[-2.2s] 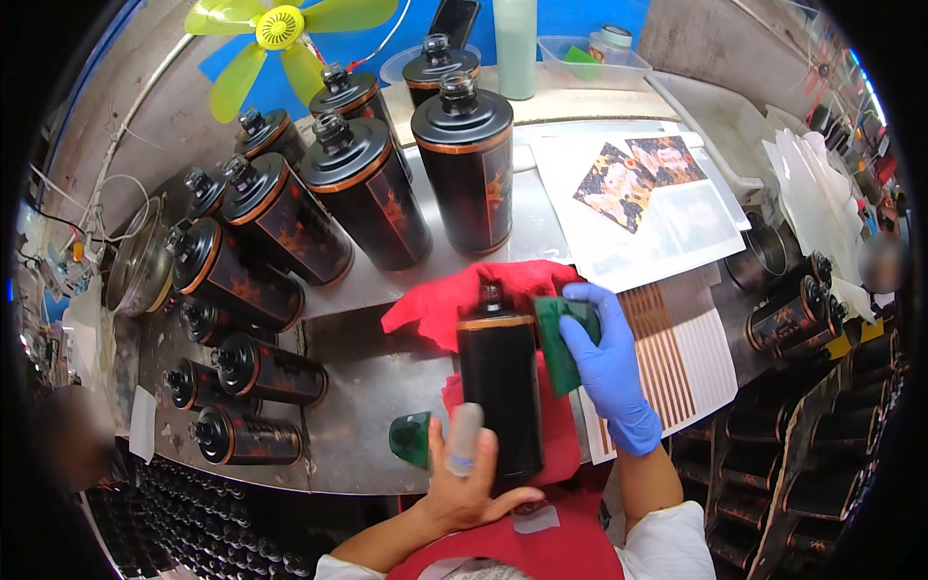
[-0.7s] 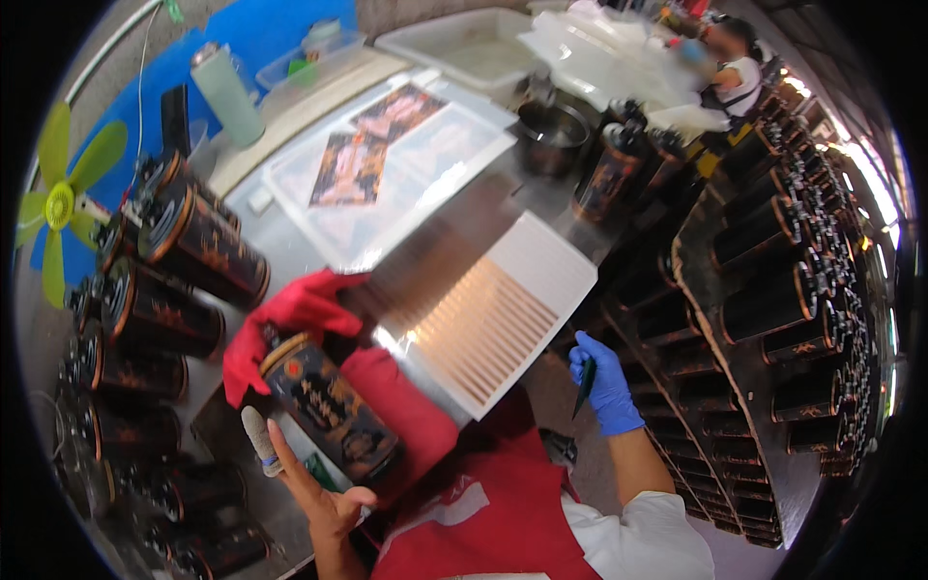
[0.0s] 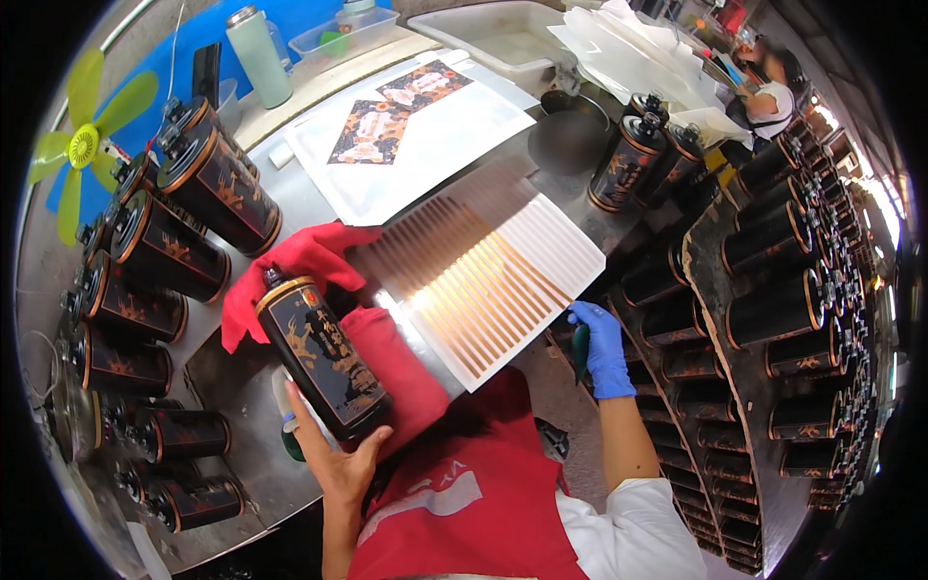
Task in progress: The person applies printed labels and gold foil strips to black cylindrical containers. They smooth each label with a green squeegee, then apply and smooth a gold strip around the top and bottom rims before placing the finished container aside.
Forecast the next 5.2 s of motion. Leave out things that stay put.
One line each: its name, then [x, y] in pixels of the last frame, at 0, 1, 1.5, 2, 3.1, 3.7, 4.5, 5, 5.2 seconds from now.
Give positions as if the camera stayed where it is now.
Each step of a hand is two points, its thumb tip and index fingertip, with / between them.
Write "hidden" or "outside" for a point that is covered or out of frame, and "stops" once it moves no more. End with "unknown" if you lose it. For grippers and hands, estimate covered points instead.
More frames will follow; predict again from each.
green squeegee: [580, 352] [478, 459] [567, 346] [563, 332] [543, 339] [506, 378] [466, 413] [447, 427] [433, 441]
gold foil strip: [525, 267] [375, 438] [425, 385] [434, 377] [443, 383] [416, 404] [379, 426] [370, 429] [361, 431]
left hand: [379, 426]/[292, 382] [355, 491]/[367, 470] [350, 443]/[344, 446] [355, 435]/[348, 441] [383, 430]/[319, 394] [398, 429]/[301, 379] [375, 439]/[293, 393] [396, 437]/[291, 377] [393, 438]/[281, 379]
right hand: [575, 305]/[571, 307] [418, 403]/[417, 391] [525, 303]/[530, 309] [522, 294]/[527, 301] [505, 304]/[509, 304] [463, 351]/[467, 346] [420, 387]/[424, 383] [397, 403]/[401, 400] [387, 415]/[394, 411]

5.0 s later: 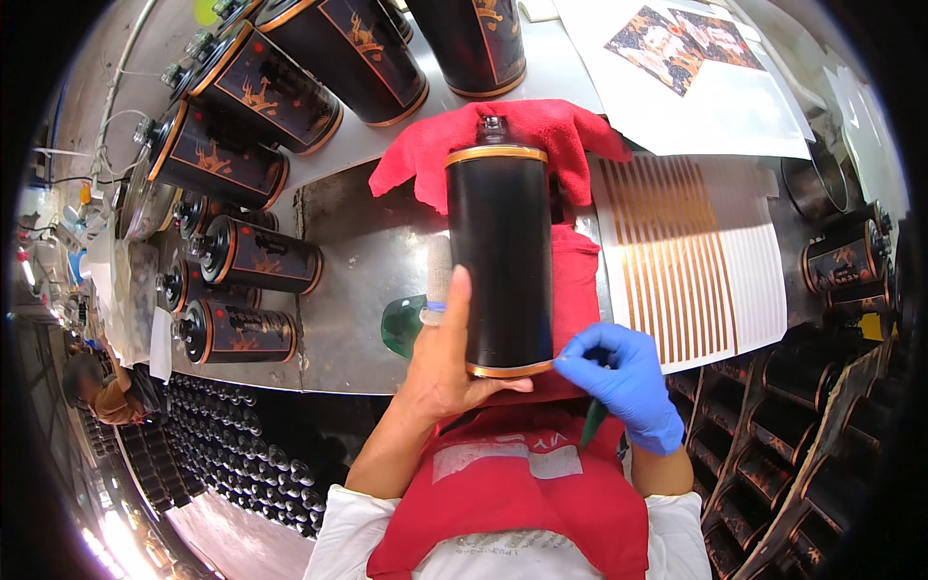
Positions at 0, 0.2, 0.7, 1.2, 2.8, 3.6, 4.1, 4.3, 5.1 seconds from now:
green squeegee: [594, 419] [576, 429] [583, 445] [599, 433] [595, 415] [587, 416] [582, 416] [581, 416] [625, 394]
left hand: [529, 393]/[456, 268] [528, 394]/[442, 264] [486, 362]/[455, 263] [494, 357]/[458, 268] [511, 373]/[446, 263] [495, 384]/[456, 270] [505, 363]/[461, 264] [516, 367]/[463, 265] [534, 364]/[482, 265]
right hand: [560, 362]/[564, 359] [546, 372]/[553, 369] [552, 390]/[560, 388] [569, 374]/[574, 371] [556, 362]/[558, 360] [554, 355]/[558, 336] [553, 352]/[562, 338] [553, 350]/[563, 336] [615, 374]/[633, 346]

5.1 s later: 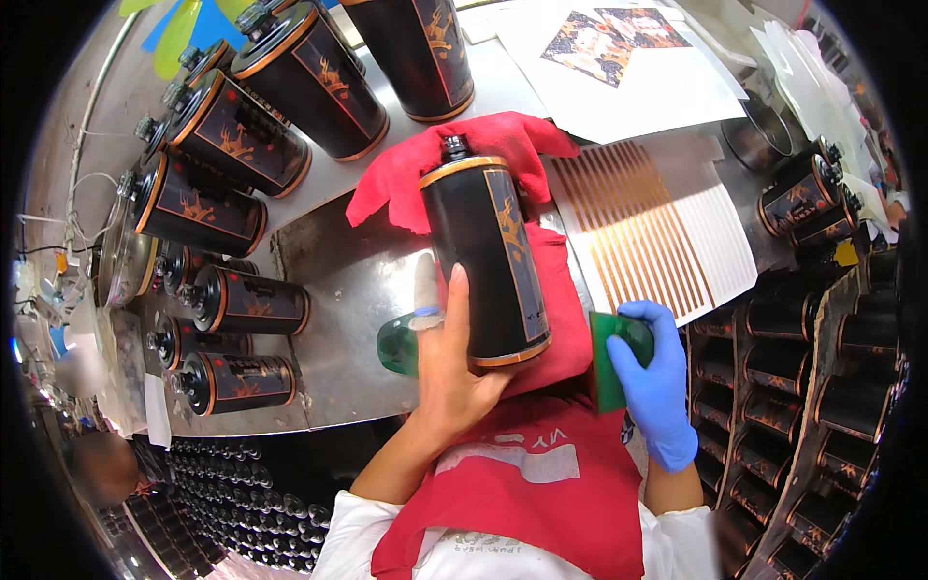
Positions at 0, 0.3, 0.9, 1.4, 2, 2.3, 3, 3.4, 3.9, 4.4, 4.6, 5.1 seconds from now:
green squeegee: [618, 358] [574, 368] [557, 374] [559, 374] [566, 365] [545, 382] [579, 363] [597, 353] [650, 369] [578, 494] [574, 495] [563, 499]
left hand: [529, 350]/[466, 265] [521, 351]/[478, 267] [509, 363]/[433, 276] [509, 346]/[504, 266] [499, 359]/[443, 281] [507, 356]/[457, 275] [490, 360]/[440, 284] [508, 373]/[457, 324] [540, 419]/[549, 363] [509, 527]/[580, 476] [450, 531]/[559, 403] [417, 541]/[486, 370]
right hand: [604, 342]/[615, 314] [564, 358]/[575, 325] [548, 364]/[553, 331] [552, 364]/[558, 329] [561, 349]/[567, 321] [549, 365]/[555, 331] [571, 345]/[577, 318] [592, 335]/[594, 309] [659, 329]/[648, 323] [532, 457]/[530, 453] [552, 435]/[542, 430] [527, 454]/[529, 440]

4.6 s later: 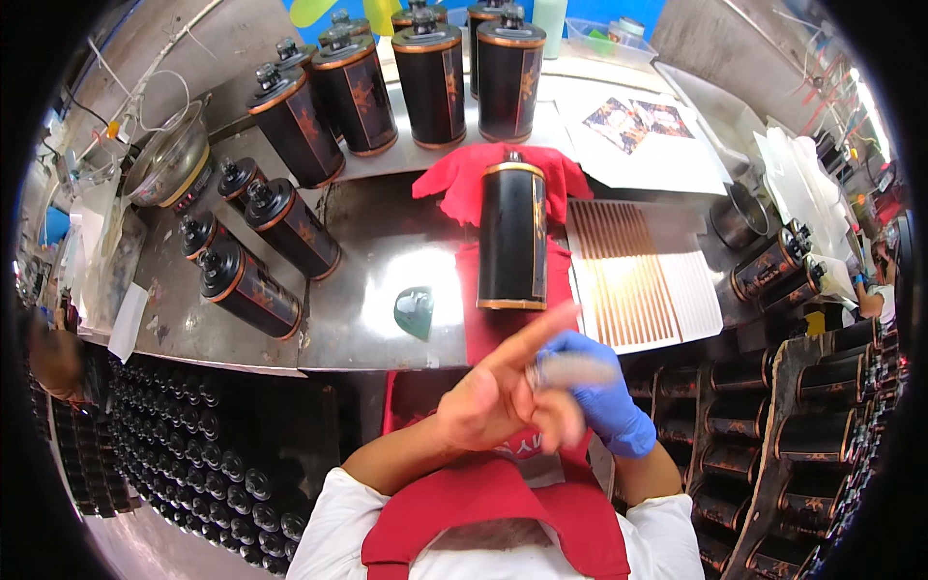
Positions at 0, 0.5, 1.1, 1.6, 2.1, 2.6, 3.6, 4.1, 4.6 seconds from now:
black bottle with gold trim: [512, 235] [512, 235] [512, 235] [512, 235] [512, 235] [520, 244] [195, 327] [193, 315] [193, 315]
black bottle: hidden hidden hidden hidden hidden hidden [261, 487] [265, 464] [519, 258]
green squeegee: [563, 430] [554, 431] [556, 408] [600, 386] [614, 312] [579, 172] [208, 293] [390, 422] [580, 329]
gold foil strip: [510, 304] [510, 304] [510, 304] [510, 304] [510, 304] [531, 318] [226, 362] [200, 366] hidden
left hand: [477, 388]/[566, 321] [449, 385]/[516, 288] [469, 301]/[527, 270] [542, 398]/[512, 441] [519, 418]/[543, 408] [507, 313]/[489, 247] [258, 475]/[255, 484] [269, 479]/[251, 473] [506, 170]/[505, 163]
right hand: [549, 371]/[541, 366] [529, 379]/[532, 368] [533, 368]/[538, 359] [547, 375]/[529, 350] [559, 259]/[549, 249] [523, 159]/[531, 161] [168, 294]/[177, 279] [329, 408]/[314, 364] [533, 287]/[547, 236]

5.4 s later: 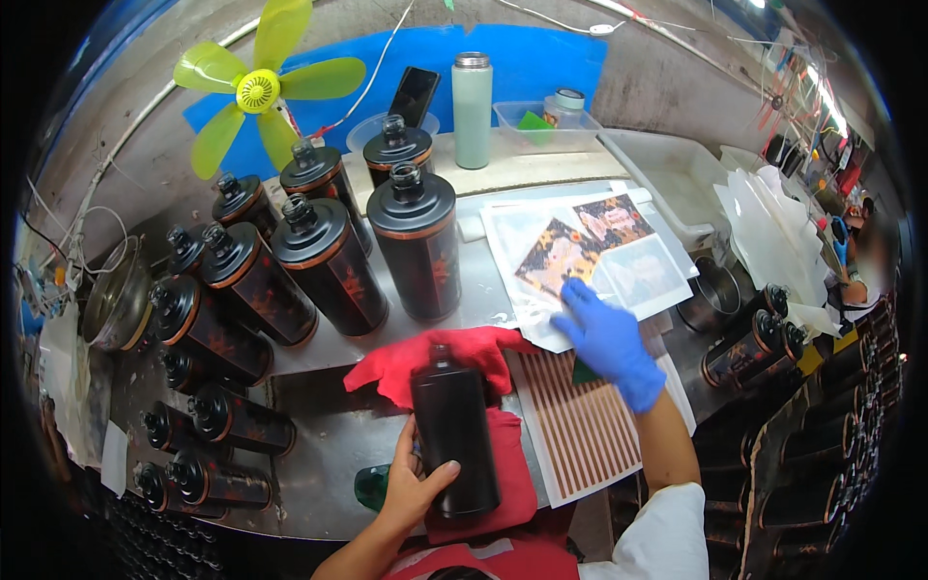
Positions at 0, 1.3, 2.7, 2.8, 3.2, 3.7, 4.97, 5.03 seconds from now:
green squeegee: [587, 370] [659, 390] [582, 530] [570, 547] [530, 458] [520, 441] [519, 472] [519, 470]
printed label: [558, 262] [633, 333] [458, 482] [463, 523] [457, 465] [452, 448] [457, 443] [458, 441]
left hand: [455, 466]/[425, 415] [461, 453]/[432, 397] [422, 492]/[413, 479] [427, 530]/[419, 519] [411, 436]/[411, 428] [411, 404]/[412, 401] [467, 481]/[429, 401] [464, 477]/[417, 399]
right hand: [561, 324]/[568, 295] [668, 333]/[674, 322] [511, 481]/[507, 462] [532, 524]/[526, 505] [487, 411]/[490, 408] [483, 392]/[487, 392] [476, 431]/[481, 401] [476, 432]/[481, 398]

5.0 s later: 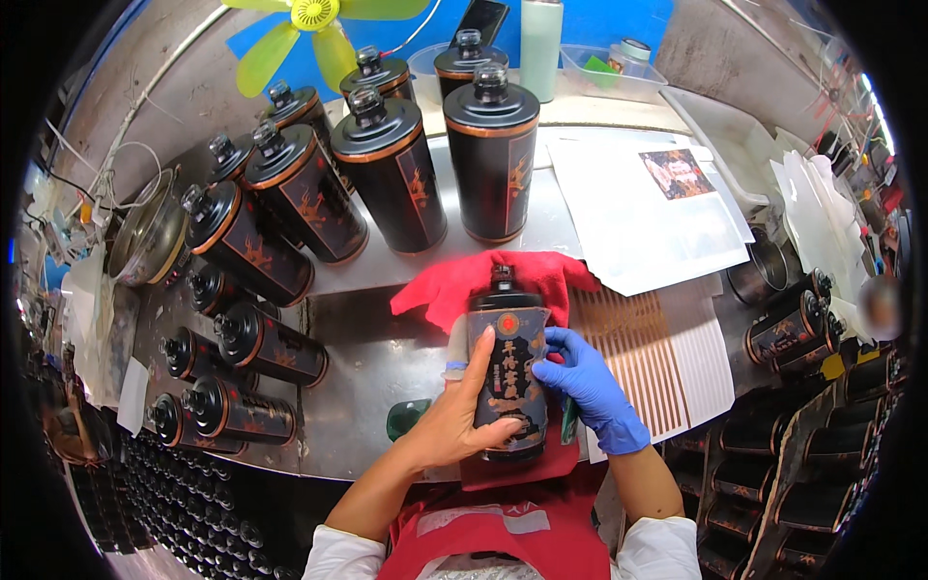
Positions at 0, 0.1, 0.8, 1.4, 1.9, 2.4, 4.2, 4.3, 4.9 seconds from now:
green squeegee: [568, 418] [569, 415] [575, 377] [578, 457] [580, 458] [566, 442] [591, 409] [586, 406] [521, 284]
left hand: [516, 421]/[486, 327] [513, 416]/[474, 324] [479, 291]/[450, 243] unknown
right hand: [530, 367]/[536, 335] [531, 367]/[537, 332] [548, 304]/[543, 309] [529, 424]/[533, 379] [530, 420]/[526, 384] [532, 373]/[516, 366] [612, 364]/[580, 362] [604, 380]/[580, 362] [539, 295]/[530, 262]

